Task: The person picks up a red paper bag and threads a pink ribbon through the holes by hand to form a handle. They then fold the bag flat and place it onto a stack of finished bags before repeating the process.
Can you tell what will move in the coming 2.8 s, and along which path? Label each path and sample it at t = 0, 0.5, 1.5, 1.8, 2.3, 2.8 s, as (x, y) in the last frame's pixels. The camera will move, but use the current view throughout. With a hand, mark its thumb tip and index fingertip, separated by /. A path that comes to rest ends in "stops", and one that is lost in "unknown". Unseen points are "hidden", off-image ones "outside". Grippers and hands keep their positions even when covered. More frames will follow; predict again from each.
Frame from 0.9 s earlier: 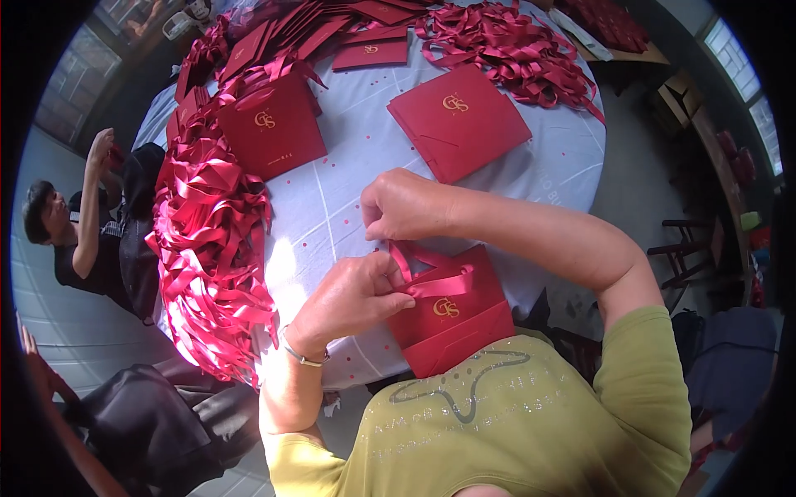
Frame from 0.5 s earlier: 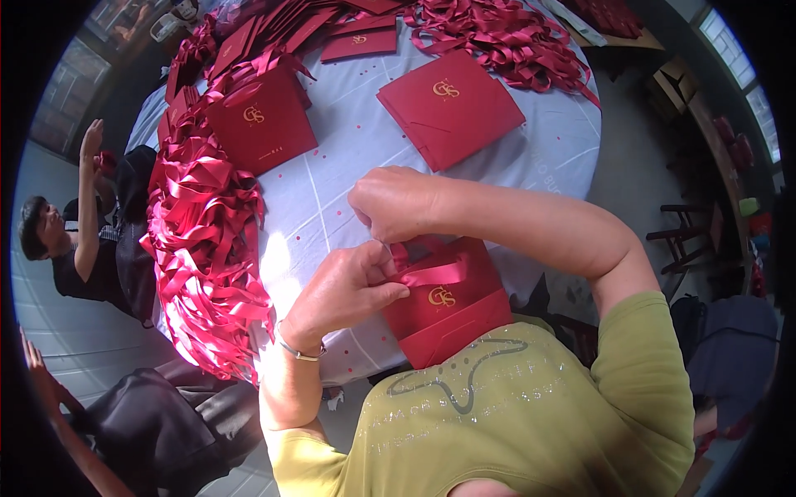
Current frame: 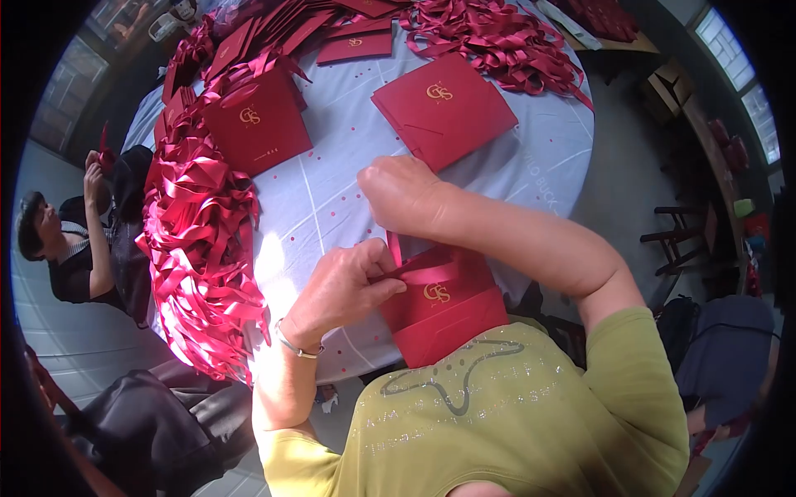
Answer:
red paper bag with gold logo: (442, 303) (444, 297) (437, 300) (434, 301) (435, 296) (318, 163)
pink ribbon: (420, 267) (420, 256) (414, 256) (413, 258) (410, 255) (293, 121)
left hand: (400, 286)/(383, 275) (400, 280)/(387, 267) (392, 248)/(370, 253) (383, 242)/(368, 247) (369, 220)/(357, 231) (288, 183)/(253, 172)
right hand: (380, 198)/(380, 195) (382, 158)/(388, 146) (453, 243)/(456, 225) (451, 245)/(455, 226) (443, 237)/(440, 226) (333, 104)/(337, 94)

